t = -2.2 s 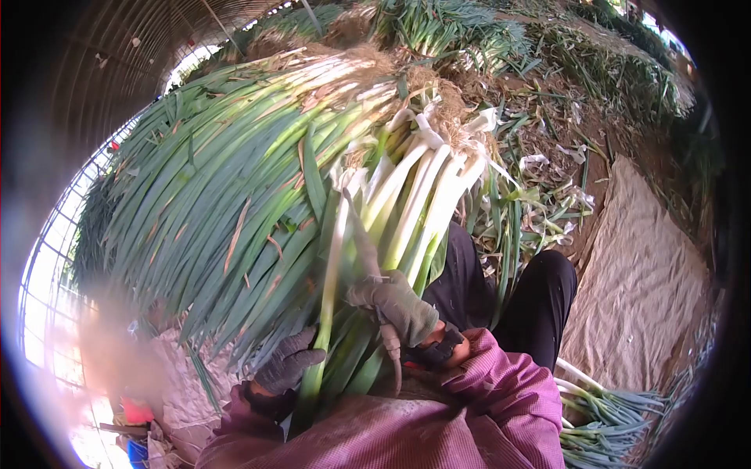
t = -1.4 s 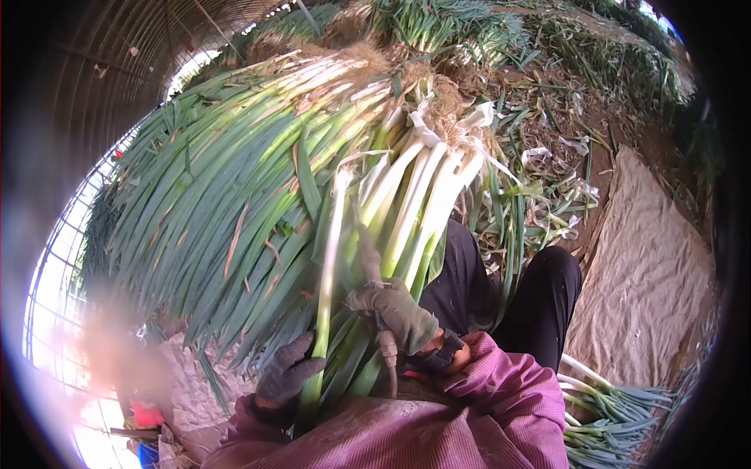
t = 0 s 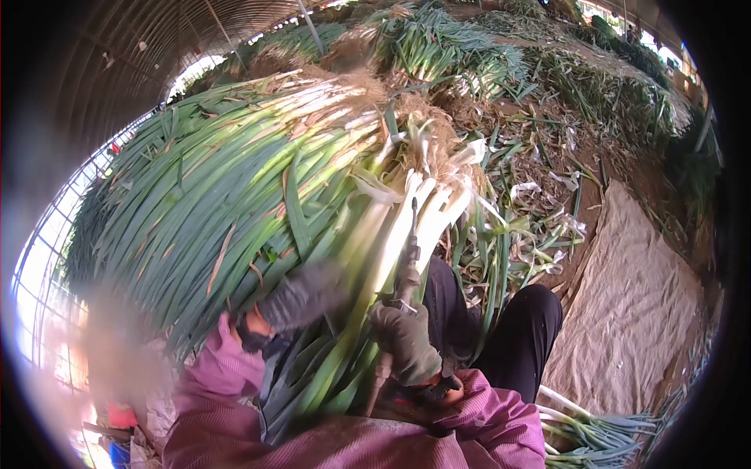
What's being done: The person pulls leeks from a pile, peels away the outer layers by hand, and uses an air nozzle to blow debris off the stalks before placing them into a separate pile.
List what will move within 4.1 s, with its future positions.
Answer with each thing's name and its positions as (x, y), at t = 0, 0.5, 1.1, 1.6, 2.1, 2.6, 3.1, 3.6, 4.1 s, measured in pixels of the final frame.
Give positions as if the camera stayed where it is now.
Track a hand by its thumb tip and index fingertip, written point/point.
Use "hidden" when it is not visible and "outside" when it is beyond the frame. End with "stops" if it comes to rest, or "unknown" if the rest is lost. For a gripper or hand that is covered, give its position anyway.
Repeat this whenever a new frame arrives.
air nozzle: (406, 279) (386, 282) (366, 295) (364, 300) (354, 307) (362, 313) (360, 309) (333, 302) (325, 252)
thick leek: hidden hidden hidden hidden (330, 227) (328, 225) (320, 273) (310, 307) (306, 305)
green leek leaf: hidden hidden (245, 245) (387, 43) (423, 104) stops
left hand: (341, 300)/(343, 269) (322, 187)/(314, 155) (323, 263)/(314, 234) (351, 87)/(334, 59) (318, 231)/(312, 215) (329, 239)/(318, 214) (313, 276)/(306, 260) (309, 336)/(302, 325) (303, 335)/(297, 306)
right hand: (374, 306)/(373, 307) (358, 319)/(359, 321) (339, 330)/(340, 332) (338, 333)/(337, 330) (329, 336)/(333, 332) (336, 339)/(339, 339) (335, 341)/(338, 339) (307, 324)/(313, 329) (306, 251)/(305, 261)

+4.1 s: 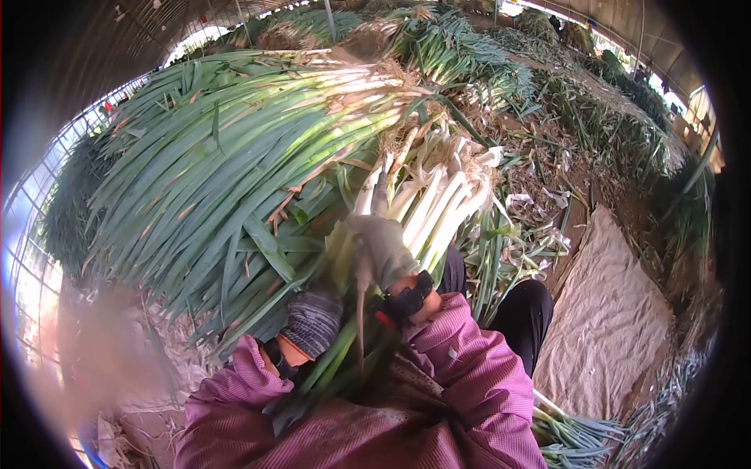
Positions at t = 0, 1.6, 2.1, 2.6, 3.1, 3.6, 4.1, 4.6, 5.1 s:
air nozzle: (373, 223) (420, 248) (449, 248) (407, 273) (400, 281) (403, 283) (396, 286) (396, 278) (374, 284)
thick leek: (339, 276) (355, 283) (397, 256) (388, 262) stops
leek with dry skin: hidden hidden hidden (409, 205) (409, 205) (409, 205) (409, 205) (379, 207) (361, 234)
yellow-green leek leaf: hidden hidden hidden hidden (338, 187) (412, 90) (447, 130) stops
dry leek skin strip: hidden hidden hidden hidden hidden (365, 276) (410, 206) (366, 158) (398, 165)
left hand: (330, 307)/(326, 276) (359, 335)/(341, 304) (390, 240)/(373, 217) (353, 234)/(339, 223) (358, 238)/(352, 234) (412, 147)/(409, 148) (383, 168)/(385, 172) (364, 211)/(356, 200) (340, 262)/(338, 245)
right hand: (355, 220)/(351, 230) (399, 271)/(396, 275) (424, 278)/(418, 275) (382, 305)/(381, 308) (376, 316)/(372, 309) (378, 316)/(373, 307) (376, 319)/(369, 313) (373, 309)/(369, 303) (346, 316)/(347, 315)

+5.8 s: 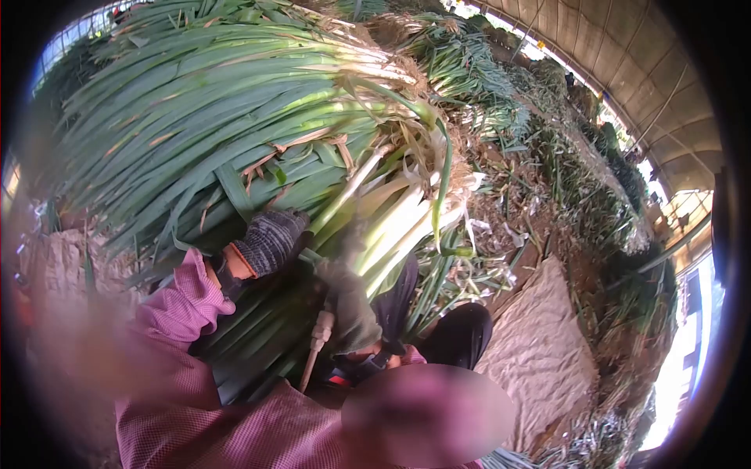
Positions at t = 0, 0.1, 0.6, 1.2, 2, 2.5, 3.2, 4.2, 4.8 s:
air nozzle: (345, 258) (336, 264) (348, 212) (347, 209) (376, 216) (375, 212) (361, 247) (347, 256) (414, 245)
leek with dry skin: (317, 224) (319, 222) (312, 225) (317, 216) (330, 211) (343, 203) (298, 244) (281, 244) (364, 227)
left hand: (306, 240)/(300, 225) (310, 241)/(303, 225) (291, 258)/(292, 237) (293, 259)/(297, 231) (314, 201)/(316, 194) (349, 200)/(345, 190) (297, 253)/(288, 242) (283, 246)/(272, 237) (371, 227)/(364, 213)
right hand: (319, 267)/(315, 276) (313, 275)/(309, 281) (331, 205)/(328, 216) (344, 188)/(339, 195) (367, 202)/(358, 211) (368, 194)/(361, 204) (338, 259)/(337, 264) (322, 294)/(323, 287) (388, 269)/(388, 262)

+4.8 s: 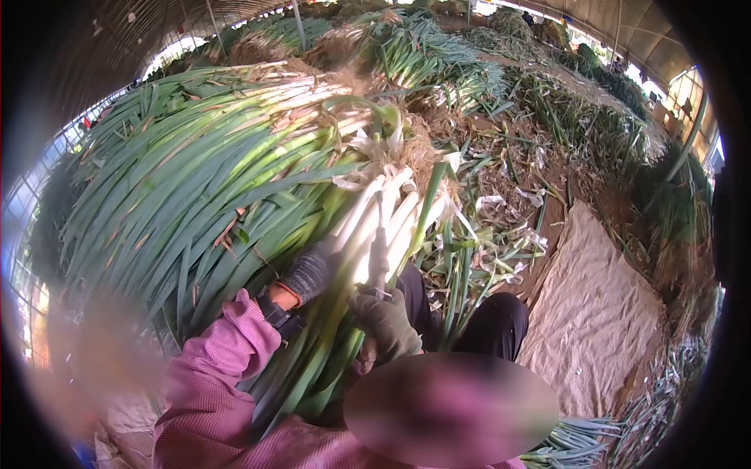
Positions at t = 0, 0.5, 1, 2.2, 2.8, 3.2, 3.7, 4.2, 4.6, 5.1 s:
bunch of peeled leeks: hidden hidden (353, 292) (352, 281) (348, 285) (355, 310) (345, 309) (351, 319) (366, 328) (372, 335)
left hand: (341, 256)/(334, 243) (341, 254)/(334, 242) (333, 259)/(326, 249) (373, 245)/(364, 234) (354, 270)/(373, 253) (362, 302)/(379, 291) (352, 309)/(371, 287) (346, 320)/(371, 307) (358, 325)/(365, 318) (369, 334)/(379, 314)
right hand: (353, 297)/(358, 289) (350, 291)/(350, 291) (353, 293)/(350, 292) (421, 304)/(420, 309) (398, 233)/(401, 226) (428, 250)/(440, 242) (507, 213)/(505, 220) (462, 244)/(466, 241) (494, 216)/(495, 209) (414, 203)/(411, 184)

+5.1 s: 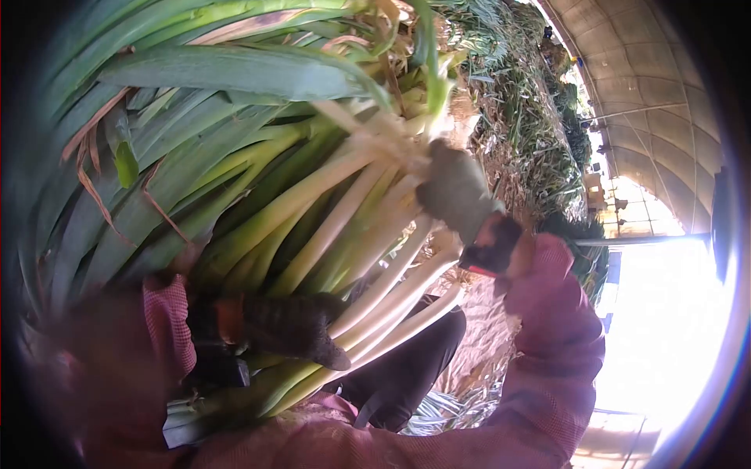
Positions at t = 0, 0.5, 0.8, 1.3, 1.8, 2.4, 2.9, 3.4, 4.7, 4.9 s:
bunch of peeled leeks: (329, 352) (332, 357) (332, 368) (457, 351) (396, 411) (435, 400) (452, 406) stops
bunch of peeled leeks: hidden hidden hidden hidden hidden (373, 307) (324, 326) (347, 315) (372, 336) (384, 328)
left hand: (344, 370)/(336, 317) (347, 386)/(342, 346) (340, 367)/(336, 335) (394, 346)/(384, 350) (369, 307)/(370, 330) (348, 343)/(360, 304) (329, 310)/(325, 258) (359, 305)/(353, 253) (428, 303)/(409, 288) (447, 335)/(428, 317)
right hand: (433, 177)/(440, 149) (526, 211)/(546, 177) (391, 328)/(386, 302) (564, 390)/(580, 384) (372, 404)/(367, 403) (412, 372)/(408, 369) (404, 296)/(411, 271) (444, 234)/(472, 216) (440, 243)/(503, 230) (472, 228)/(502, 212)

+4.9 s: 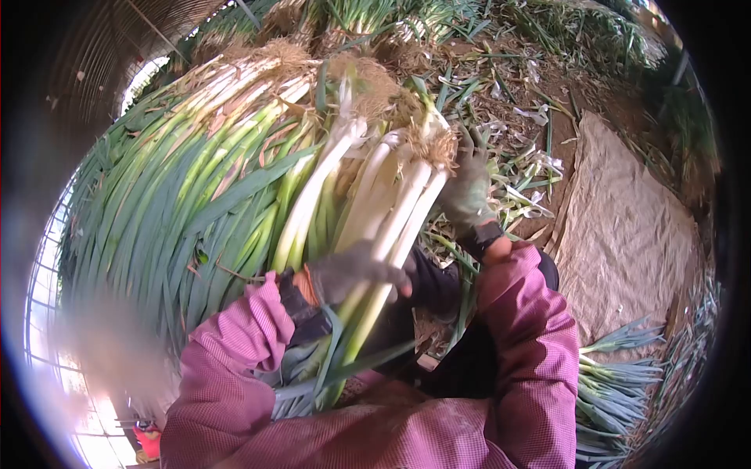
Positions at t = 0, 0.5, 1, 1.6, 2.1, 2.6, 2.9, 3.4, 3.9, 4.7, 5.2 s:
bunch of peeled leeks: (364, 293) (302, 321) (339, 345) (325, 347) (314, 318) (299, 323) (276, 347) (229, 397) (565, 303) (586, 407) (605, 405)
bunch of peeled leeks: hidden hidden hidden hidden hidden hidden hidden (241, 303) (304, 293) (315, 282) (293, 273)
left hand: (402, 277)/(406, 270) (316, 341)/(334, 326) (338, 373)/(360, 360) (305, 374)/(341, 362) (316, 317)/(341, 322) (310, 324)/(336, 327) (304, 336)/(323, 322) (296, 351)/(321, 355) (314, 296)/(331, 285) (323, 265)/(320, 251) (292, 261)/(281, 246)
right hand: (443, 166)/(455, 129) (463, 163)/(479, 127) (489, 158)/(488, 142) (438, 201)/(437, 172) (377, 236)/(367, 213) (400, 216)/(397, 198) (339, 299)/(306, 307) (324, 347)/(282, 338) (694, 298)/(711, 272) (574, 340)/(579, 337) (380, 222)/(369, 190)

